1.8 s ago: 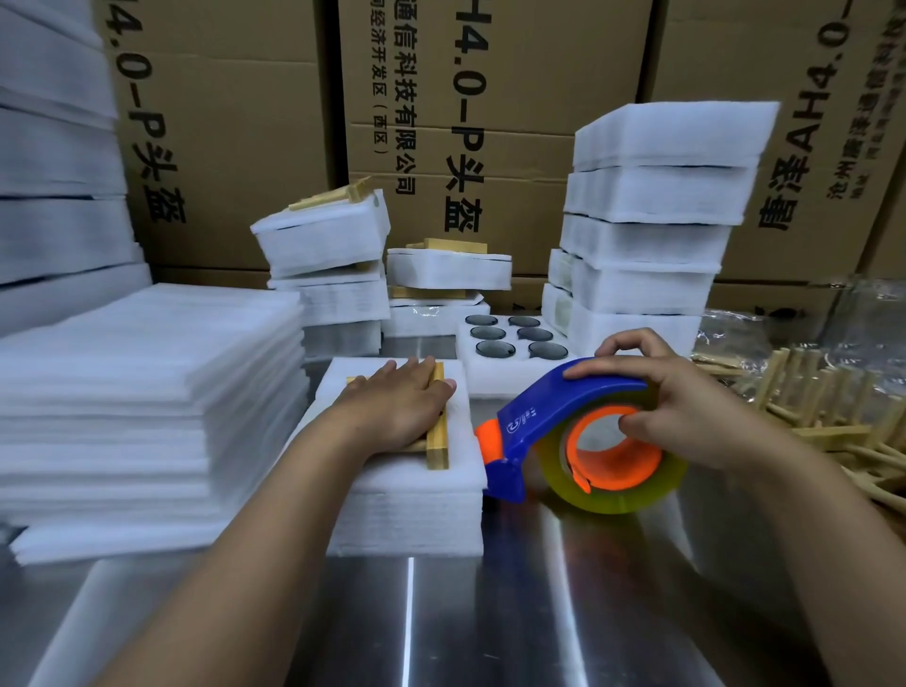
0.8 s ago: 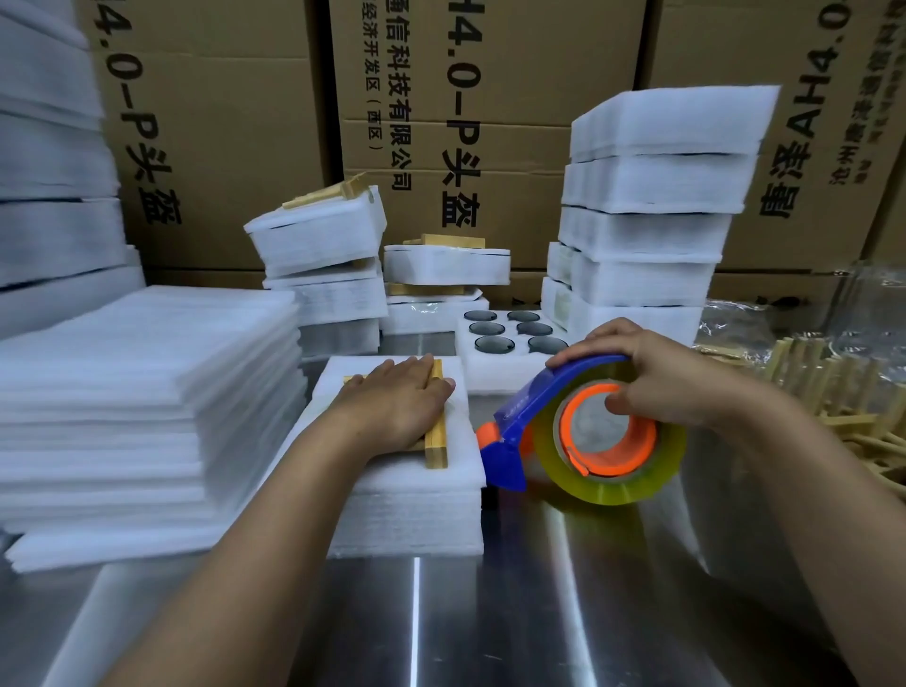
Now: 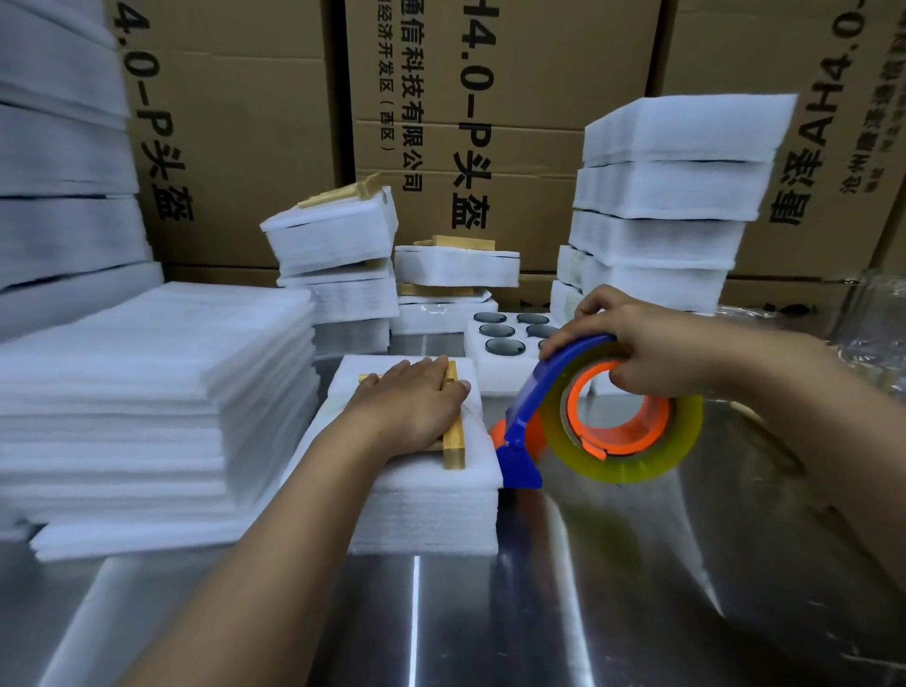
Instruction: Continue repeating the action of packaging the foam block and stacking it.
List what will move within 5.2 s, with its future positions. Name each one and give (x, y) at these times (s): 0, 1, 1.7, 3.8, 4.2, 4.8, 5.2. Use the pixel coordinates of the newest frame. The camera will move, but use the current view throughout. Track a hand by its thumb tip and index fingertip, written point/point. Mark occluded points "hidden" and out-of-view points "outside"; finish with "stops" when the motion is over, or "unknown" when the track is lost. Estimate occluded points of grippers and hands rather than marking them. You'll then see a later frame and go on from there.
blue and orange tape dispenser: (597, 411) (664, 384) (628, 409) (652, 407) stops
white foam block with taped wooden rack: (411, 456) (409, 457) (408, 453) hidden (467, 402) (442, 374) (448, 290)
right hand: (617, 363)/(534, 354) (682, 420)/(662, 355) (646, 458)/(615, 405) unknown

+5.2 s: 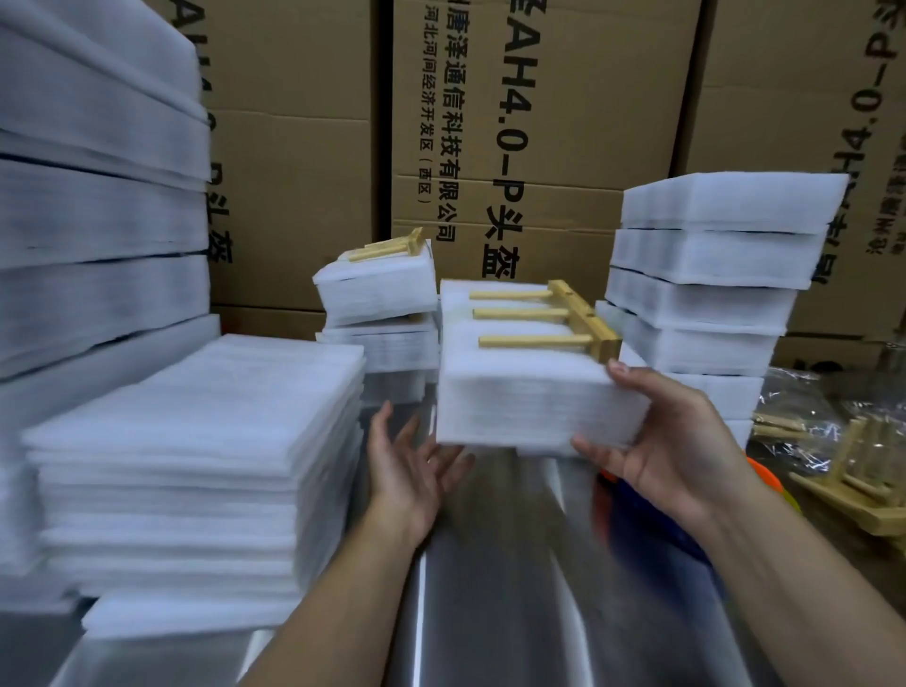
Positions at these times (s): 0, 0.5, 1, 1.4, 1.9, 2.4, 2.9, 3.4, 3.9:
blue and orange tape dispenser: (764, 484) (764, 484) (764, 484) (764, 484) (764, 484) (764, 484) (764, 484) (764, 484) (706, 493)
white foam block with taped wooden rack: (535, 368) (377, 171) (400, 221) (387, 219) (396, 221) stops
white foam block holding six cups: (529, 402) (529, 402) (529, 402) (529, 402) (529, 402) (529, 402) (559, 407) (508, 430) (540, 450)
left hand: (398, 400)/(435, 405) (491, 435)/(497, 433) (520, 464)/(523, 454) (516, 462)/(521, 453) (510, 467)/(512, 455) (499, 472)/(510, 467) (490, 468)/(504, 465) (494, 453)/(468, 407) (541, 495)/(537, 439)
right hand: (606, 372)/(582, 362) (394, 158)/(414, 171) (413, 188)/(454, 197) (408, 211)/(436, 208) (460, 290)/(492, 276) (571, 443)/(574, 409) (573, 442)/(561, 401) (562, 455)/(521, 415) (681, 509)/(681, 420)

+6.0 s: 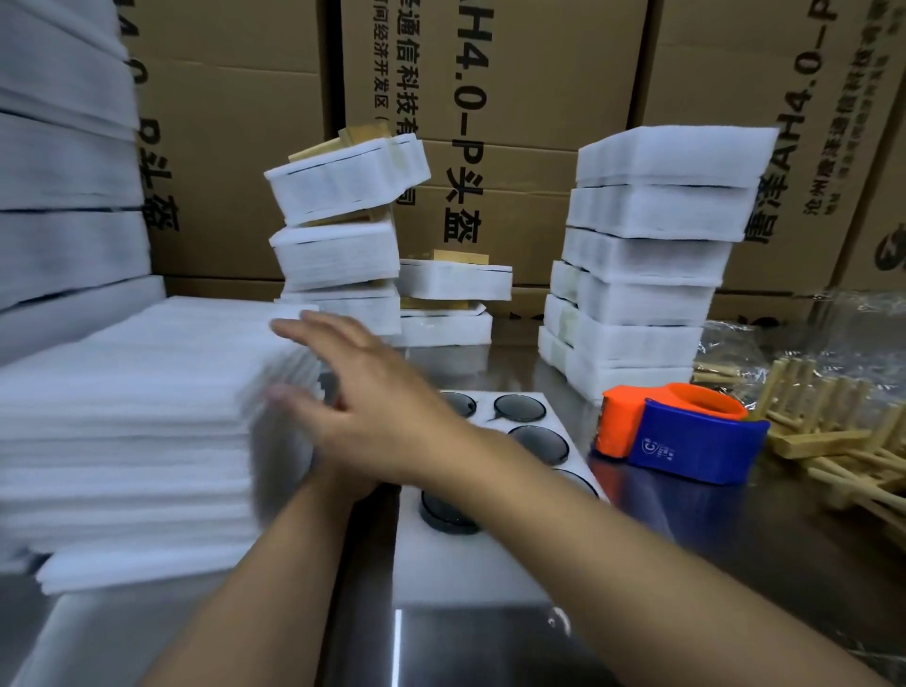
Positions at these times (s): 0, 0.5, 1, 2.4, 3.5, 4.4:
white foam block holding six cups: hidden hidden (509, 499) (497, 567) (527, 570) (527, 570)
thin white foam sheet: (156, 354) (159, 345) (342, 263) (486, 460) (500, 467) (507, 463)
right hand: (268, 388)/(273, 314) (201, 374)/(201, 343) (459, 322)/(452, 273) (599, 466)/(581, 498) (492, 408)/(476, 388) (780, 388)/(798, 393)

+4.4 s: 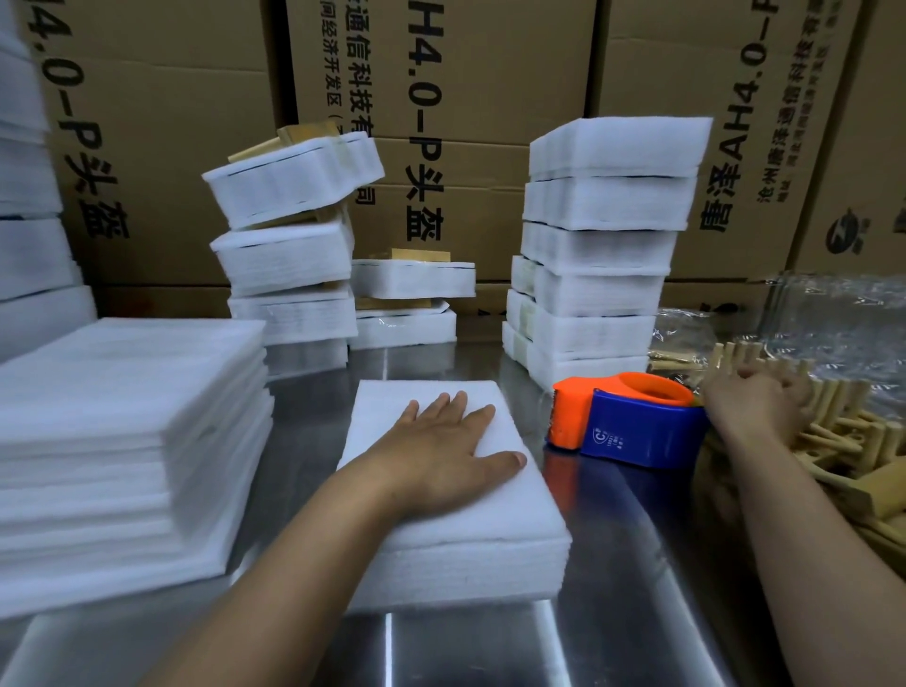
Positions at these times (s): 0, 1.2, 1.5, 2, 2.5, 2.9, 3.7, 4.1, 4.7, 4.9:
left hand: (519, 449)/(497, 396) (520, 450)/(500, 397) (519, 449)/(501, 398) (519, 449)/(502, 397) (519, 449)/(504, 398) (519, 450)/(504, 399) (519, 450)/(504, 399) (519, 449)/(503, 398) (521, 449)/(501, 395) (516, 426)/(483, 366)
right hand: (724, 372)/(743, 376) (737, 418)/(745, 413) (743, 397)/(752, 400) (756, 328)/(744, 318) (799, 321)/(766, 317) (739, 315)/(713, 309) (764, 376)/(761, 380) (735, 374)/(737, 375) (716, 415)/(716, 414) (747, 382)/(749, 376)

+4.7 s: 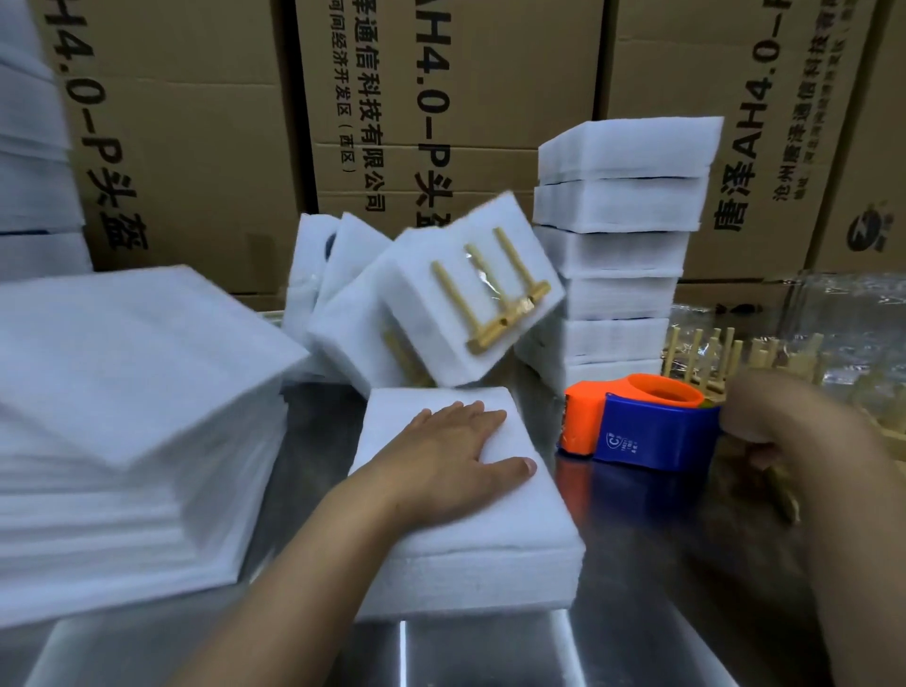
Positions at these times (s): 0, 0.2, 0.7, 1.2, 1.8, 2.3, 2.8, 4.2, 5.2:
wooden rack with three pegs: hidden hidden hidden hidden hidden hidden hidden (744, 370) (736, 305)
left hand: (532, 455)/(511, 400) (526, 432)/(493, 371) (521, 435)/(500, 398) stops
right hand: (733, 419)/(733, 418) (765, 385)/(766, 379) (766, 345)/(774, 312) (761, 424)/(765, 402) (736, 417)/(727, 416) (734, 404)/(748, 379) (748, 391)/(758, 401) (758, 362)/(711, 298) (718, 306)/(738, 279)

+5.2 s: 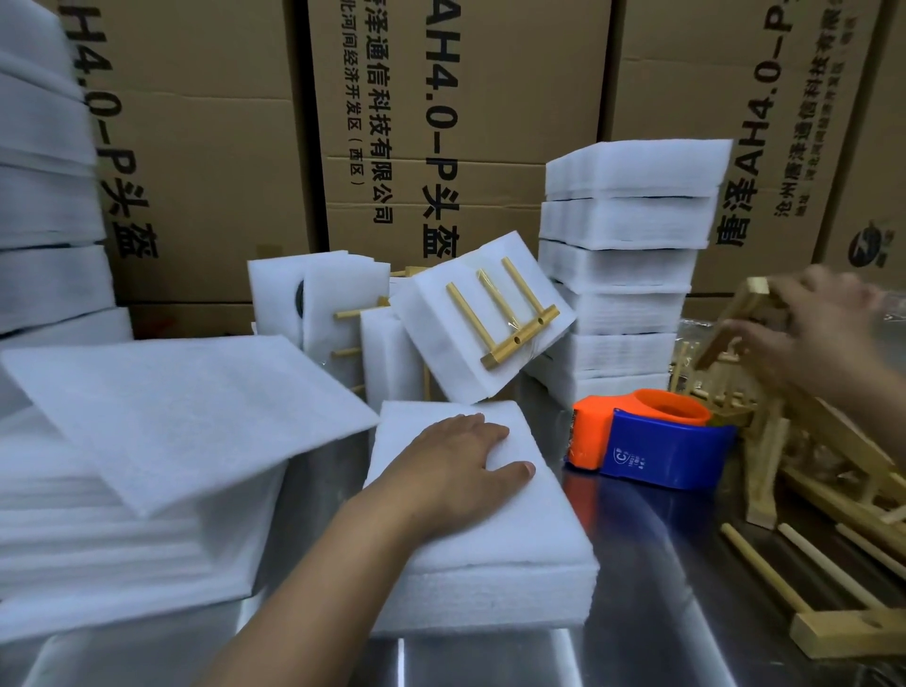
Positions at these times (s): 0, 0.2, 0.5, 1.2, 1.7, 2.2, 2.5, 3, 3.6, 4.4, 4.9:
blue and orange tape dispenser: (653, 439) (653, 439) (653, 439) (653, 439) (653, 439) (653, 439) (653, 439) (653, 439) (632, 436) (596, 317) (524, 342)
white foam block holding six cups: (486, 595) (486, 595) (486, 595) (486, 595) (486, 585) (511, 623) (487, 565) (493, 592) (498, 599) (502, 600) (486, 607)
thin white foam sheet: (473, 483) (473, 483) (473, 483) (468, 486) (479, 491) (500, 519) (478, 479) (481, 498) (484, 500) (489, 499) (477, 508)
wooden rack with three pegs: (743, 323) (721, 298) (693, 267) (513, 452) (519, 468) (539, 492) (513, 456) (515, 469) stops
left hand: (532, 456)/(511, 414) (531, 457)/(510, 412) (519, 440)/(503, 409) (424, 386)/(410, 389) (411, 437)/(407, 430) (421, 451)/(388, 418) (409, 424)/(378, 391) (405, 445)/(394, 415) (411, 443)/(383, 408) (407, 439)/(400, 398) (379, 332)/(438, 351)
right hand: (726, 324)/(745, 298) (738, 287)/(757, 265) (721, 248)/(752, 227) (532, 435)/(566, 487) (521, 445)/(501, 421) (541, 468)/(526, 450) (513, 437)/(491, 443) (520, 449)/(498, 438) (674, 455)/(658, 412) (652, 363)/(619, 332) (626, 362)/(572, 337)

